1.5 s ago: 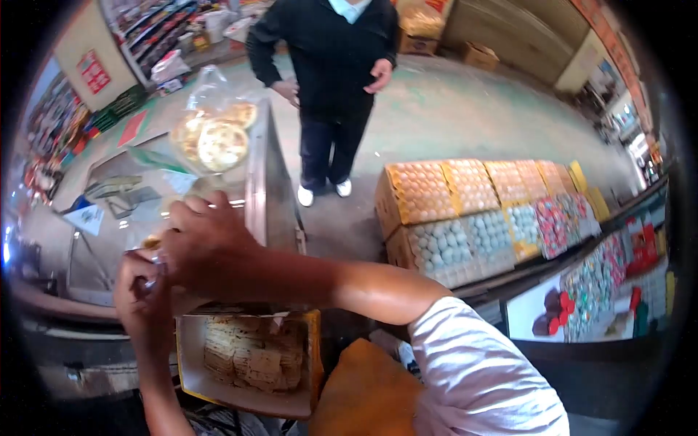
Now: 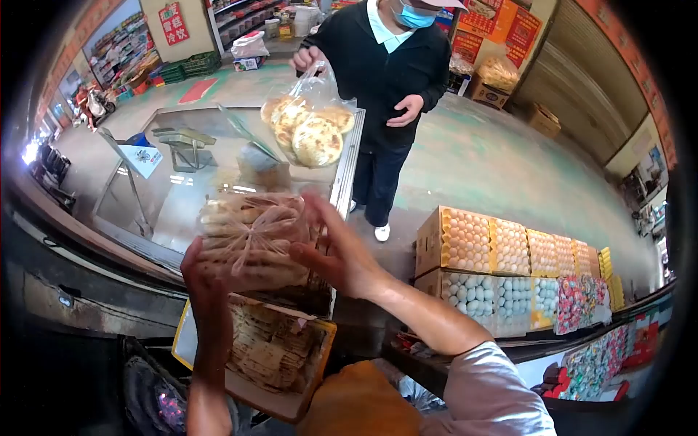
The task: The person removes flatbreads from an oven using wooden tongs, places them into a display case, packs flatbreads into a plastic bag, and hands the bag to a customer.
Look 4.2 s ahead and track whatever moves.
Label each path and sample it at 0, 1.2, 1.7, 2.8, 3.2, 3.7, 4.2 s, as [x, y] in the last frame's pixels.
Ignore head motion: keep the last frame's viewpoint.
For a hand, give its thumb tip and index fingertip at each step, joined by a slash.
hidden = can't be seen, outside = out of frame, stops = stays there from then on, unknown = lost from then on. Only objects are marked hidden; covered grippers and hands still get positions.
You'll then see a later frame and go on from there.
left hand: [217, 271]/[202, 245] [273, 354]/[236, 314] outside outside outside outside outside
right hand: [292, 246]/[295, 200] [295, 254]/[323, 198] [354, 377]/[373, 361] [472, 328]/[451, 335] [467, 332]/[447, 342] [438, 393]/[413, 403] [441, 433]/outside

